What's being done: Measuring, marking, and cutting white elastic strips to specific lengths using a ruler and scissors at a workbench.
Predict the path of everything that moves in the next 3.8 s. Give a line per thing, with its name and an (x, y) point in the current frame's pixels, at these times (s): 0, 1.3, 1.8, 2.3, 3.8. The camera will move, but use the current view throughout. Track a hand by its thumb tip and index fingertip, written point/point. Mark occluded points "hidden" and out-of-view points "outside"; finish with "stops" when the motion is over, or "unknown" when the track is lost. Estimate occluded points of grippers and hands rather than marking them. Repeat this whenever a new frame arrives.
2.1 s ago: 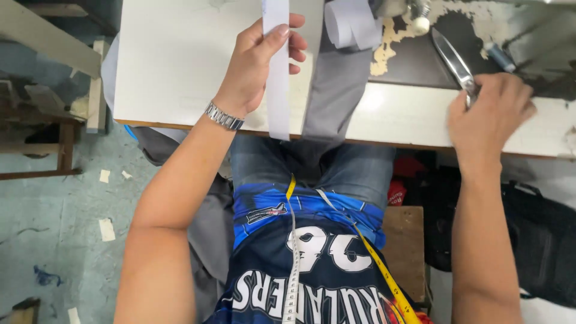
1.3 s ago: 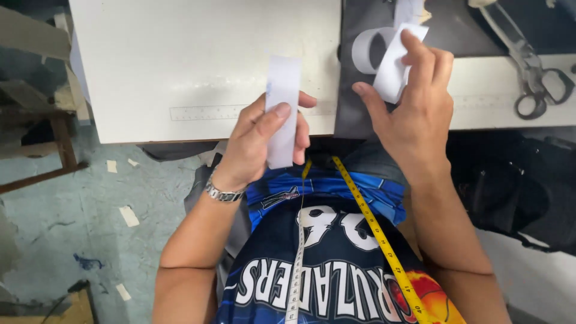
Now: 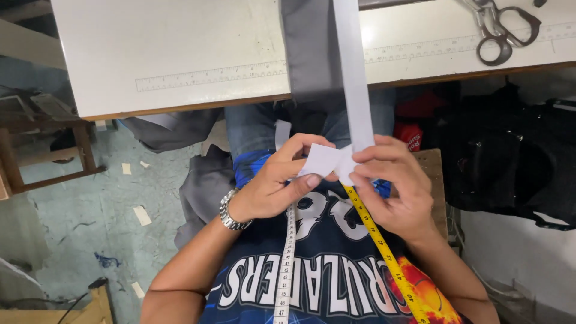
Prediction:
short white strip with blue mark: (320, 162) (323, 31) (336, 30) (333, 35) (349, 46)
long curled white strip: (355, 86) (337, 93) (341, 105) (343, 107) (355, 117)
yellow ruler: hidden hidden (431, 106) (443, 104) (442, 110)
left hand: (317, 176)/(336, 175) (325, 62)/(314, 24) (337, 49)/(333, 11) (329, 46)/(327, 10) (345, 60)/(342, 19)

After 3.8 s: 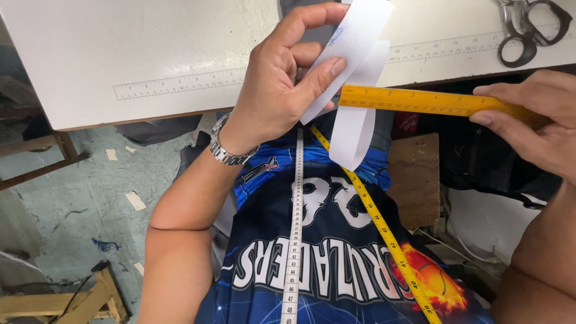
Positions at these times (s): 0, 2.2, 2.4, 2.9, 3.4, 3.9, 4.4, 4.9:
short white strip with blue mark: (349, 52) hidden (96, 38) (104, 44) (107, 31) (118, 6) (141, 8) (173, 17)
long curled white strip: (354, 131) outside outside outside outside outside outside hidden
yellow ruler: (445, 104) (219, 125) (239, 142) (233, 132) (223, 129) (206, 128) stops
right hand: (477, 120)/(479, 86) (226, 152)/(234, 144) (239, 156)/(249, 151) (236, 146)/(249, 143) (250, 153)/(252, 161) (568, 59)/(551, 75) unknown

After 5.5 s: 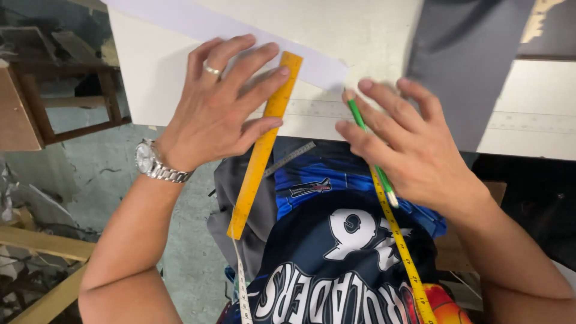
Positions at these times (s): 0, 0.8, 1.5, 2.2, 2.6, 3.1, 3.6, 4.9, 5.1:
short white strip with blue mark: (225, 27) (236, 34) (245, 35) (238, 30) (233, 30) (234, 31) (233, 31) (229, 29) (228, 29)
yellow ruler: (264, 146) (293, 150) (291, 151) (290, 151) (289, 149) (290, 146) stops
green pencil: (372, 151) (384, 133) (444, 112) (412, 68) (417, 121) (418, 118) (421, 122) (379, 122) (380, 123)
left hand: (288, 119)/(286, 71) (322, 135)/(321, 82) (321, 136)/(324, 84) (320, 134)/(323, 81) (316, 128)/(324, 82) (320, 127)/(325, 77) stops
right hand: (351, 140)/(344, 125) (345, 132)/(349, 111) (402, 100)/(411, 83) (362, 55)/(362, 61) (373, 97)/(375, 94) (376, 95)/(377, 94) (382, 100)/(382, 93) (350, 113)/(350, 92) (350, 114)/(351, 93)

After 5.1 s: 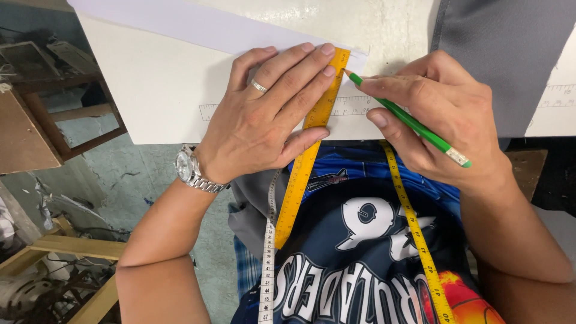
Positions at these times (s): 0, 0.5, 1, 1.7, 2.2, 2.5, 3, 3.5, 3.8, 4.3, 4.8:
short white strip with blue mark: (216, 29) (212, 29) (209, 26) (243, 29) (206, 40) (216, 34) (251, 15) (264, 26) (263, 21) (260, 21) (263, 28)
long curled white strip: hidden hidden hidden hidden hidden hidden (537, 13) (485, 35) (478, 31) (465, 35) (462, 40)
yellow ruler: (308, 151) (307, 153) (306, 156) (344, 172) outside (545, 131) (445, 139) (427, 147) (427, 147) (423, 147) (416, 143)
green pencil: (406, 118) (435, 108) (427, 258) (372, 169) outside (556, 170) (495, 163) (474, 174) (474, 174) (472, 170) (464, 168)
left hand: (338, 128)/(334, 69) (336, 125)/(335, 67) (333, 127)/(334, 69) (377, 134)/(400, 89) (368, 54)/(369, 41) unknown
right hand: (369, 111)/(368, 85) (397, 92)/(394, 74) (382, 234)/(388, 195) (346, 177)/(345, 181) outside (517, 163)/(523, 174) (469, 162)/(448, 152) (448, 165)/(428, 153) (447, 166)/(429, 152) (445, 163)/(428, 151) (440, 156)/(424, 151)

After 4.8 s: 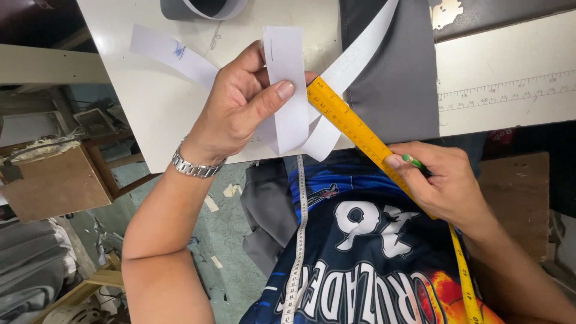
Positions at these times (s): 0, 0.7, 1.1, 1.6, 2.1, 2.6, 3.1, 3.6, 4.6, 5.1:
short white strip with blue mark: (209, 76) (164, 116) (178, 158) (187, 121) (197, 117) (198, 97) (208, 89) stops
long curled white strip: (353, 63) (285, 40) hidden hidden hidden hidden hidden hidden hidden hidden
yellow ruler: (373, 148) (389, 162) (330, 143) (287, 171) (277, 166) (261, 170) stops
green pencil: (418, 166) (444, 198) (370, 159) (310, 174) (353, 135) (348, 101) (337, 93) (328, 84) (329, 77) (332, 85)
left hand: (289, 89)/(298, 57) (143, 86)/(142, 88) (259, 114)/(251, 109) (287, 128)/(256, 108) (296, 148)/(266, 100) (284, 151)/(266, 106) stops
right hand: (393, 157)/(384, 155) (407, 188)/(400, 179) (340, 168)/(341, 163) (297, 184)/(310, 190) (332, 143)/(334, 145) (332, 89)/(331, 85) (298, 86)/(305, 83) (288, 78)/(297, 84) (289, 71)/(294, 81) (288, 76)/(292, 82)

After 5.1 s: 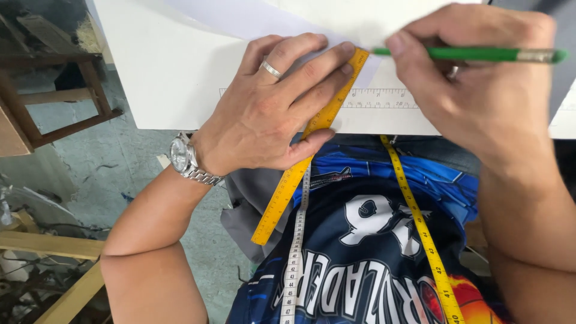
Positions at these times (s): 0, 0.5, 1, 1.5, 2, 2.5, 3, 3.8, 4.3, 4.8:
short white strip with blue mark: (252, 18) (255, 27) (241, 23) (252, 21) (253, 23) (250, 19) (252, 13) (247, 16) (248, 17) (238, 16)
yellow ruler: (308, 148) (281, 147) (277, 138) (286, 135) (287, 134) (286, 135) (284, 134) (284, 136) stops
green pencil: (468, 54) (425, 149) (432, 57) (417, 34) (416, 27) (420, 20) (420, 12) (422, 7) (419, 8) (439, 42)
left hand: (338, 133)/(351, 66) (314, 126)/(306, 62) (306, 116)/(302, 52) (314, 113)/(307, 46) (313, 115)/(310, 44) (312, 110)/(310, 46) (314, 111)/(307, 45) (313, 110)/(309, 46) stops
right hand: (400, 27)/(398, 37) (387, 122)/(388, 112) (369, 45)/(377, 31) (355, 15)/(356, 17) (353, 5)/(351, 35) (350, 6)/(353, 18) (345, 14)/(351, 7) (348, 10)/(348, 17) (346, 8)/(349, 19) (343, 29)/(350, 41)

